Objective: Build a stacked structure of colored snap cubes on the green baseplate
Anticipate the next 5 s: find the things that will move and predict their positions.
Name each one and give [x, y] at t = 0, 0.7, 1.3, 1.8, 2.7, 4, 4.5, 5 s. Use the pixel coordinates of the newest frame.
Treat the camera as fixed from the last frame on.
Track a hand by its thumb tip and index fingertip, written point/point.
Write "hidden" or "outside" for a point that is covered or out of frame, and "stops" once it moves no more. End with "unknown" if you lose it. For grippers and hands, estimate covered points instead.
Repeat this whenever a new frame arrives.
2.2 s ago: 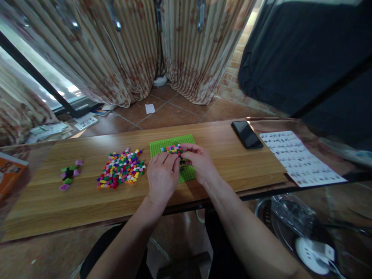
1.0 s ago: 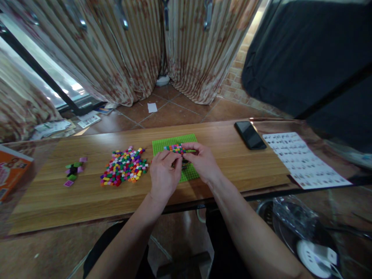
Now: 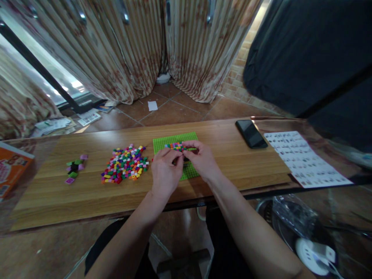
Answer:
left hand: [182, 155]/[184, 159] [180, 157]/[183, 158] [180, 156]/[182, 157] [180, 157]/[182, 158] [176, 160]/[181, 159] [151, 161]/[153, 164] [158, 155]/[162, 152] [165, 156]/[168, 153]
right hand: [183, 152]/[181, 145] [186, 145]/[185, 144] [182, 152]/[184, 145] [181, 152]/[182, 146] [183, 140]/[179, 147] [183, 141]/[181, 148] [184, 141]/[181, 148] [174, 152]/[173, 148]

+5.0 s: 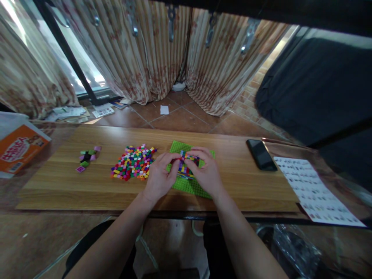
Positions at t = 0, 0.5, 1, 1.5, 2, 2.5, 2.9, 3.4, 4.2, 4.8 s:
left hand: [179, 162]/[182, 160] [180, 164]/[185, 161] [181, 164]/[186, 161] [181, 164]/[186, 161] [192, 165]/[194, 165] [192, 165]/[194, 166] [192, 165]/[193, 166] [191, 164]/[196, 165] [194, 174]/[196, 162] [178, 164]/[181, 156]
right hand: [187, 159]/[187, 155] [186, 160]/[185, 159] [187, 159]/[185, 159] [195, 153]/[195, 152] [198, 152]/[198, 151] [199, 152]/[199, 151] [199, 151]/[199, 151] [199, 152]/[199, 151] [199, 152]/[200, 150] [188, 162]/[189, 158]

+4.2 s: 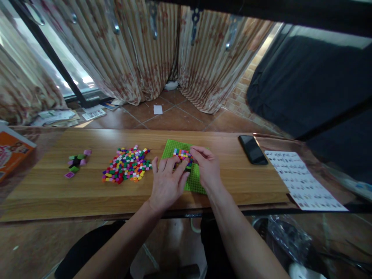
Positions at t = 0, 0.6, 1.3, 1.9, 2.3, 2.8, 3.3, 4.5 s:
left hand: [187, 173]/[188, 160] [171, 163]/[174, 156] [173, 164]/[178, 159] [177, 168]/[181, 161] [178, 167]/[182, 161] [167, 163]/[171, 156] [141, 161]/[147, 160] [171, 158]/[174, 156]
right hand: [191, 150]/[192, 148] [181, 161]/[182, 157] [181, 161]/[182, 157] [184, 157]/[186, 149] [183, 158]/[184, 150] [183, 162]/[189, 145] [182, 172]/[185, 143] [180, 170]/[181, 145]

